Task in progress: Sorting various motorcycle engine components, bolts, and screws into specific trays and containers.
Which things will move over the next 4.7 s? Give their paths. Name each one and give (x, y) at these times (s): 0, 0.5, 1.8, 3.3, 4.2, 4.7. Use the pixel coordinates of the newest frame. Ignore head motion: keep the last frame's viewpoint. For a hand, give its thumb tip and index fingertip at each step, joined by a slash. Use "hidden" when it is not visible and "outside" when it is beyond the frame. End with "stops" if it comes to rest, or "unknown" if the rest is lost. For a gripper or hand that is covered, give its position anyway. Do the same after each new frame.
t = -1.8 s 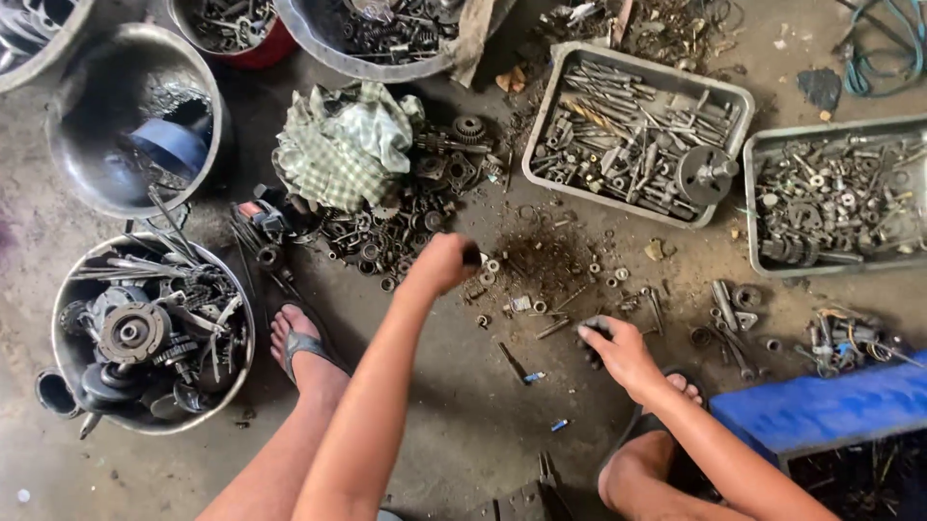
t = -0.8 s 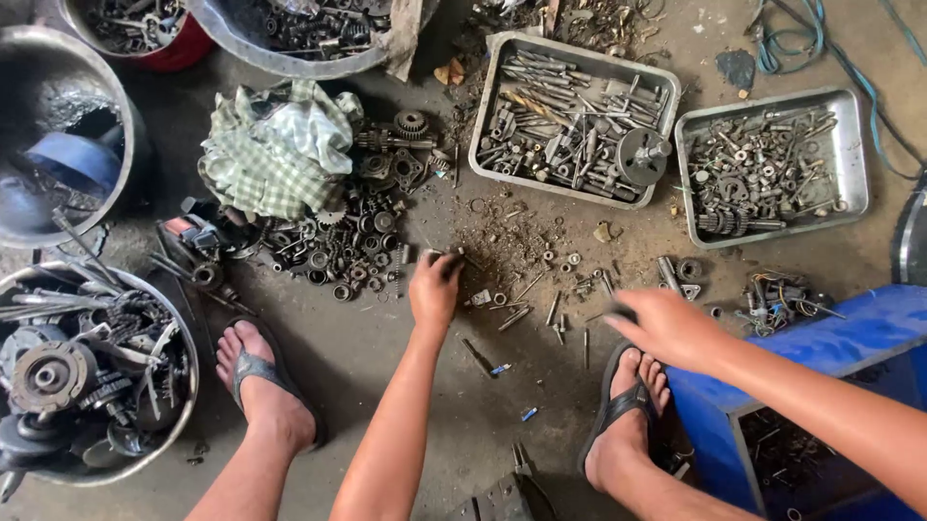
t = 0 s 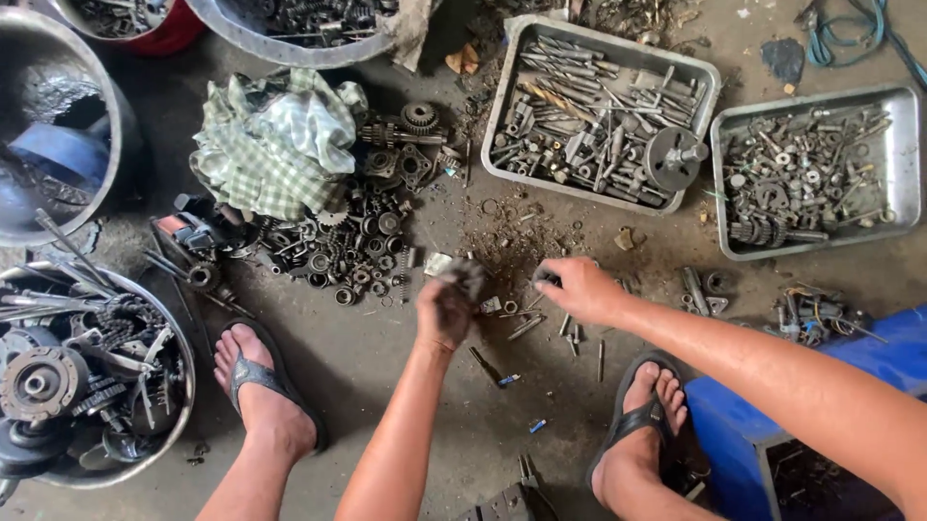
handful of small nuts and washers: (458, 287) (453, 271) (474, 281) (477, 286) (451, 270) (534, 330)
bunch of steel bolts: (546, 276) (596, 286) (604, 247) hidden (567, 318) (590, 284)
left hand: (451, 270)/(453, 262) (482, 275)/(470, 265) (474, 247)/(486, 257) (482, 259)/(493, 256) (458, 244)/(463, 257) (549, 342)/(545, 325)
right hand: (542, 290)/(542, 283) (597, 297)/(594, 281) (594, 248)/(595, 232) (597, 298)/(590, 282) (574, 324)/(563, 317) (584, 296)/(588, 284)

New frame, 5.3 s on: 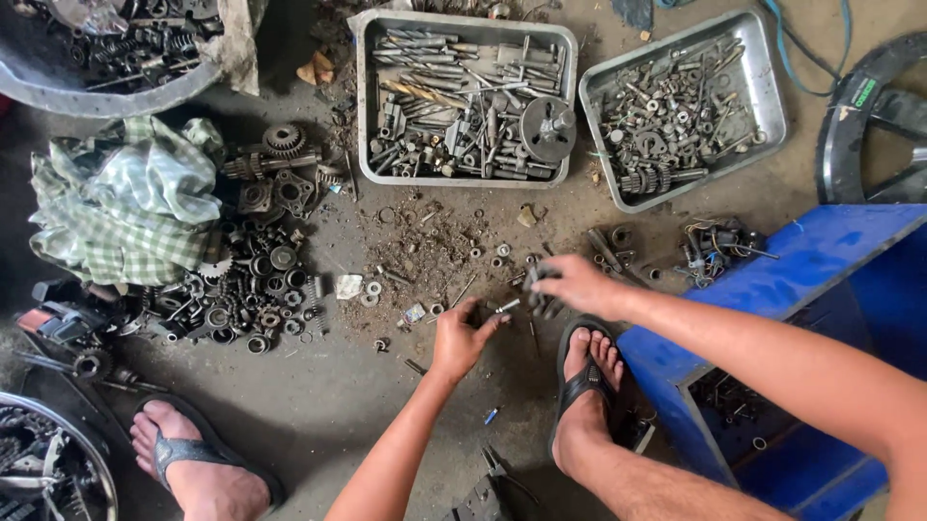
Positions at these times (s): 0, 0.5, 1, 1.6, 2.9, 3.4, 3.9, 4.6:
handful of small nuts and washers: (477, 316) (479, 310) (456, 296) (432, 309) (411, 294) (444, 307) (477, 320) (474, 329)
bunch of steel bolts: (537, 282) (519, 289) (492, 229) (605, 173) hidden hidden hidden hidden
left hand: (499, 323)/(489, 306) (508, 315)/(491, 301) (485, 293)/(470, 283) (433, 280)/(444, 282) (434, 281)/(429, 280) (494, 339)/(501, 322) (497, 305)/(497, 317) (481, 292)/(476, 311)
right hand: (526, 294)/(525, 284) (519, 292)/(523, 288) (484, 235)/(489, 225) (594, 165)/(604, 163) (544, 263)/(547, 249) (571, 248)/(581, 234) (543, 306)/(536, 286) (602, 285)/(602, 277)

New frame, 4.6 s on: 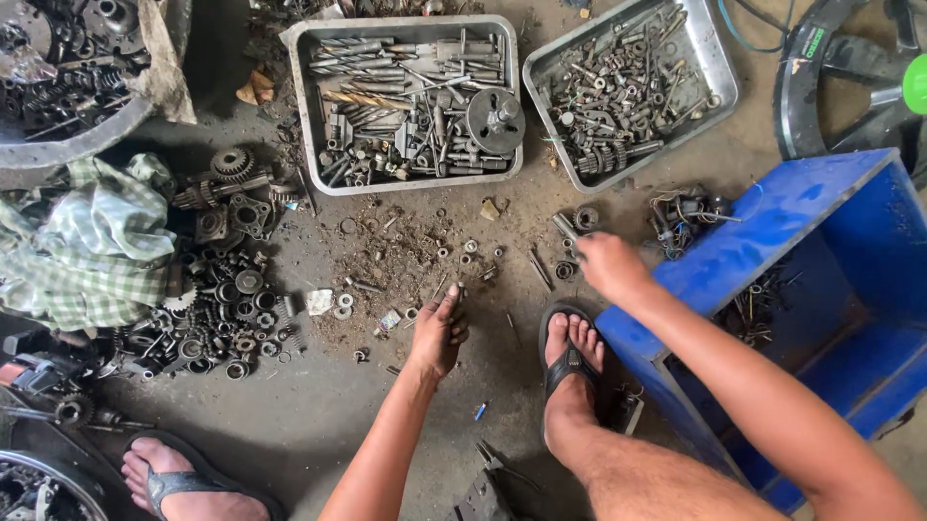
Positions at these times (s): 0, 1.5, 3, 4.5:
handful of small nuts and washers: (452, 321) (465, 324) (426, 287) (503, 372)
left hand: (455, 284)/(453, 303) (465, 288)/(465, 308) (445, 282)/(440, 274) (509, 358)/(529, 348)
right hand: (581, 261)/(580, 253) (480, 286)/(476, 277) (509, 268)/(505, 244) (520, 274)/(517, 257)

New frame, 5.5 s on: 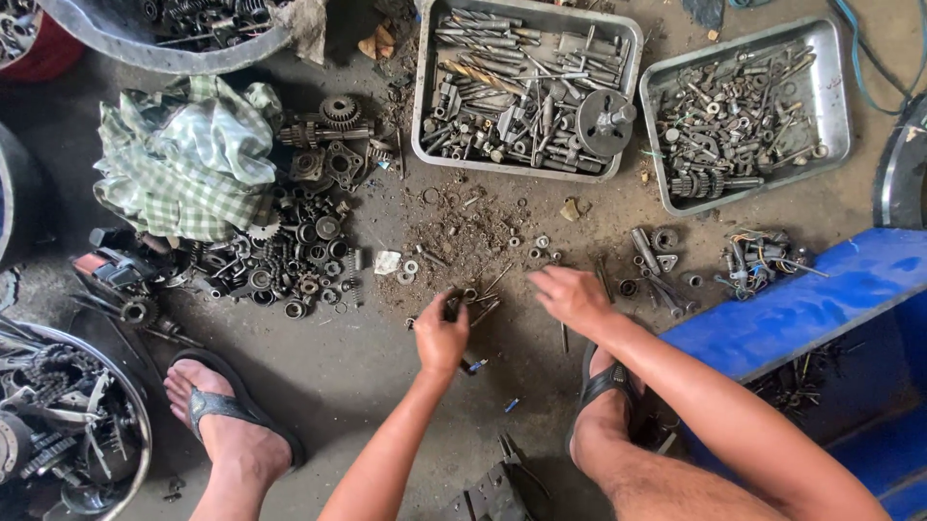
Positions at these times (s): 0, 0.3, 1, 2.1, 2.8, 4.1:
handful of small nuts and washers: (452, 308) (424, 300) (415, 300) (444, 305) (487, 330) (486, 306)
left hand: (464, 306)/(458, 294) (439, 291)/(435, 282) (431, 293)/(427, 278) (470, 298)/(464, 292) (509, 319)/(506, 326) (418, 275)/(499, 260)
right hand: (538, 289)/(532, 276) (520, 285)/(517, 273) (574, 136)/(579, 131) (519, 137)/(519, 139) (522, 291)/(530, 286) (503, 293)/(491, 287)

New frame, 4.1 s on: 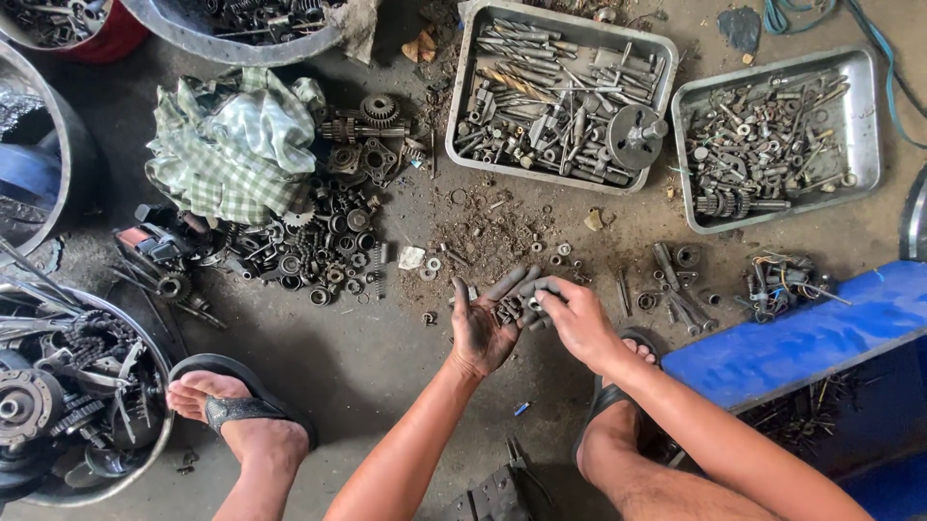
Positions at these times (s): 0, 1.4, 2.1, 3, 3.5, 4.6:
short silver metal pin: (536, 301) (512, 307) (550, 315) (578, 274) (585, 284) (551, 300)
left hand: (442, 275)/(522, 266) (473, 277)/(489, 288) (225, 125)/(255, 118) outside/(13, 41) (446, 295)/(445, 279) (543, 296)/(538, 288)
right hand: (525, 297)/(513, 291) (527, 323)/(527, 309) (567, 320)/(563, 314) (581, 294)/(584, 286) (578, 293)/(584, 286) (552, 302)/(548, 297)

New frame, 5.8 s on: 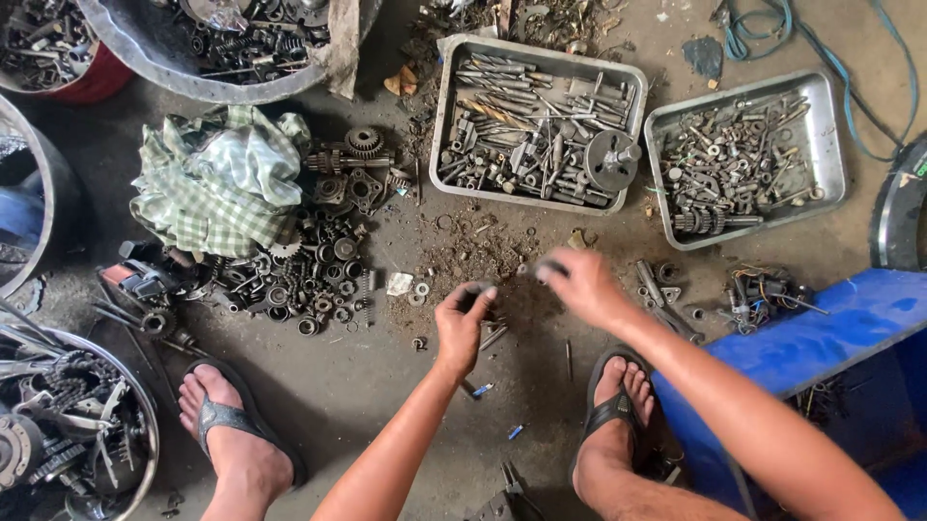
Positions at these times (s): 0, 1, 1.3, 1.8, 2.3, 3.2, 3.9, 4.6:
short silver metal pin: (547, 271) (638, 139) (616, 119) hidden hidden hidden hidden hidden
left hand: (498, 293)/(493, 290) (497, 324)/(489, 319) (501, 336)/(495, 329) (415, 303)/(409, 288) (411, 309)/(410, 290) (465, 312)/(460, 293) (449, 272)/(445, 258) (477, 273)/(487, 279)
right hand: (542, 273)/(541, 266) (630, 140)/(634, 130) (601, 130)/(609, 117) (527, 302)/(525, 292) (514, 311)/(511, 299) (510, 312)/(507, 327) (525, 324)/(520, 325) (537, 327)/(536, 329)

